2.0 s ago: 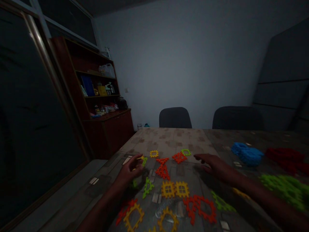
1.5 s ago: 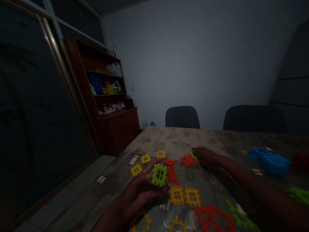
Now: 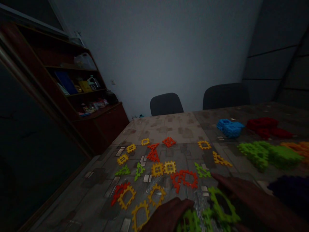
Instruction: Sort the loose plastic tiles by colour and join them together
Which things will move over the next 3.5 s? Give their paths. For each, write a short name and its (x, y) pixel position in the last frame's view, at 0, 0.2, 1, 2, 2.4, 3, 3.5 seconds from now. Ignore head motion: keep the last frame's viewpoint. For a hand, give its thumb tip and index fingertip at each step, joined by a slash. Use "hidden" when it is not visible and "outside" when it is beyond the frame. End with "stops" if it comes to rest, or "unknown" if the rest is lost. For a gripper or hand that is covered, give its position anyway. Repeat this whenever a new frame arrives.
green square frame tiles: hidden (222, 207) (219, 218) hidden hidden (219, 227) (217, 227)
left hand: outside/(192, 203) outside/(199, 208) (182, 225)/(182, 217) outside/(194, 204) outside/(192, 201) outside/(192, 204) outside/(192, 203)

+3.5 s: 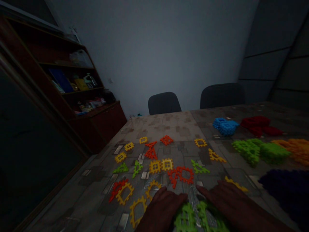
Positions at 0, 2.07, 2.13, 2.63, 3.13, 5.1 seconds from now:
green square window tiles: (185, 218) hidden hidden (189, 198) (216, 147) (245, 141)
green square frame tiles: (211, 218) (208, 203) (210, 203) (230, 212) (273, 140) hidden
right hand: (220, 209)/(201, 188) (211, 204)/(194, 182) (217, 205)/(195, 180) (237, 211)/(208, 185) (278, 152)/(249, 122) unknown

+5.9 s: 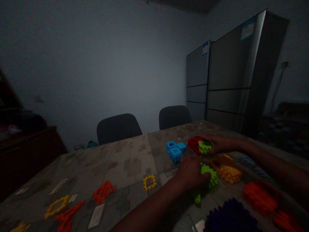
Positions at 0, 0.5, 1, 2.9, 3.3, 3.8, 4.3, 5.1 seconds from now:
green square frame tiles: (205, 147) (204, 153) (195, 158) (196, 159) (196, 159) (196, 156) (192, 160) (191, 159)
green square frame tile: hidden hidden hidden hidden hidden hidden (187, 151) (176, 156)
left hand: (211, 177)/(206, 160) (208, 180)/(208, 165) (174, 174)/(177, 163) (201, 168)/(199, 156) (198, 169)/(198, 158) (201, 164)/(197, 156) (197, 158)/(190, 153) (184, 164)/(178, 154)
right hand: (207, 156)/(193, 137) (208, 162)/(191, 142) (201, 166)/(183, 152) (203, 162)/(187, 150) (200, 159)/(188, 151) (195, 156)/(195, 154) (192, 158)/(193, 156) (189, 152)/(190, 150)

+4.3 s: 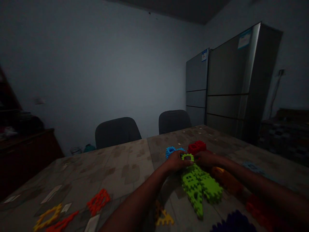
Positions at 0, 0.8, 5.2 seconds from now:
green square frame tiles: (193, 168) (192, 167) (190, 159)
green square frame tile: (188, 158) (176, 163) (159, 174)
left hand: (198, 165)/(190, 160) (184, 171)/(178, 160) (158, 183)/(156, 172)
right hand: (192, 165)/(194, 163) (189, 159)/(190, 157) (189, 162)/(191, 160)

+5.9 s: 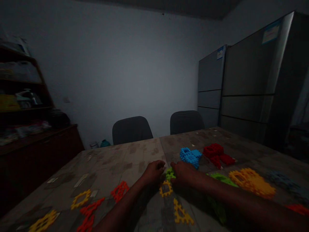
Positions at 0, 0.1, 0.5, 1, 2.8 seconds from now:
green square frame tile: (168, 173) (170, 173) (172, 172) (172, 166) (171, 168)
left hand: (167, 168)/(167, 167) (167, 172)/(167, 169) (169, 165)/(172, 160) (183, 175)/(189, 169) (185, 185)/(191, 180)

